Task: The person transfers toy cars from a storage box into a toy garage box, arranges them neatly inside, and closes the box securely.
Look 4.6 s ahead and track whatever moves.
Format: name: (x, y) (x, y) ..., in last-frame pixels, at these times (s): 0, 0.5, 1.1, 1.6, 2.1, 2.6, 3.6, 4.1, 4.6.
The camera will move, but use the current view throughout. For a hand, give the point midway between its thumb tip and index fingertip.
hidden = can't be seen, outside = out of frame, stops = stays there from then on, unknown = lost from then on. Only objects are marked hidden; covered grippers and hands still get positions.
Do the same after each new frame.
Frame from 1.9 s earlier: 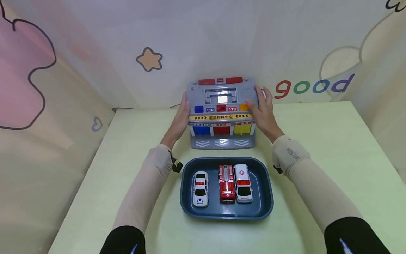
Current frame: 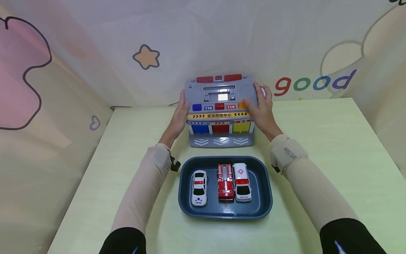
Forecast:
right hand: (247, 93) (248, 93) (247, 93) (253, 99) (253, 110) (256, 121) (245, 152) (241, 162) (238, 169)

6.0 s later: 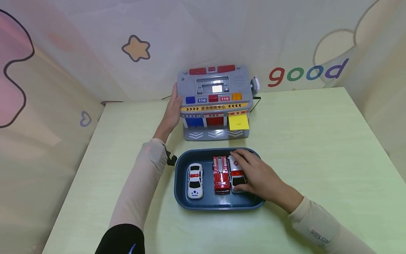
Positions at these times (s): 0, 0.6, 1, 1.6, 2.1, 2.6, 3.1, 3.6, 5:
white toy ambulance: (237, 173) (237, 174) (238, 173) (239, 174) (237, 175) (237, 174) (237, 173) (239, 171) (249, 160)
right hand: (232, 168) (232, 169) (233, 168) (233, 169) (230, 170) (231, 169) (233, 168) (236, 165) (247, 151)

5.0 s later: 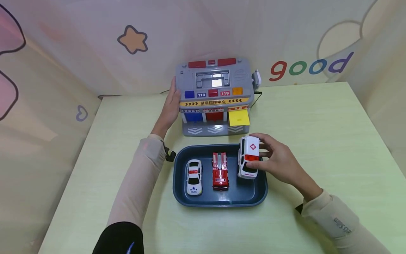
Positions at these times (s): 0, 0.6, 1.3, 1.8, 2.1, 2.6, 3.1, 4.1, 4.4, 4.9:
white toy ambulance: (249, 157) (253, 151) (253, 147) (253, 145) (253, 144) (253, 142) (252, 141) (249, 138) (247, 138) (245, 137)
right hand: (247, 148) (251, 140) (252, 136) (252, 135) (252, 134) (252, 132) (251, 132) (247, 129) (246, 128) (244, 128)

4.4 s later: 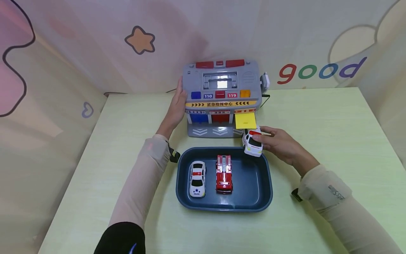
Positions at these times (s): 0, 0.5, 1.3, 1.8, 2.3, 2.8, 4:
white toy ambulance: (252, 141) (251, 140) (251, 137) (249, 137) (248, 136) stops

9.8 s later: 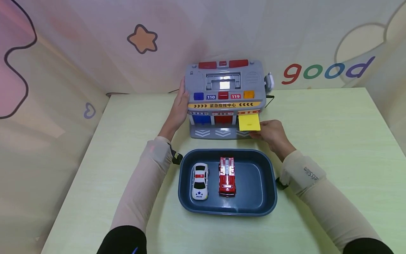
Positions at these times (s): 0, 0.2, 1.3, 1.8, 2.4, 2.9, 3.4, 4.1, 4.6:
right hand: (254, 126) (254, 126) (254, 125) (263, 107) (248, 107) (240, 112) (240, 109) stops

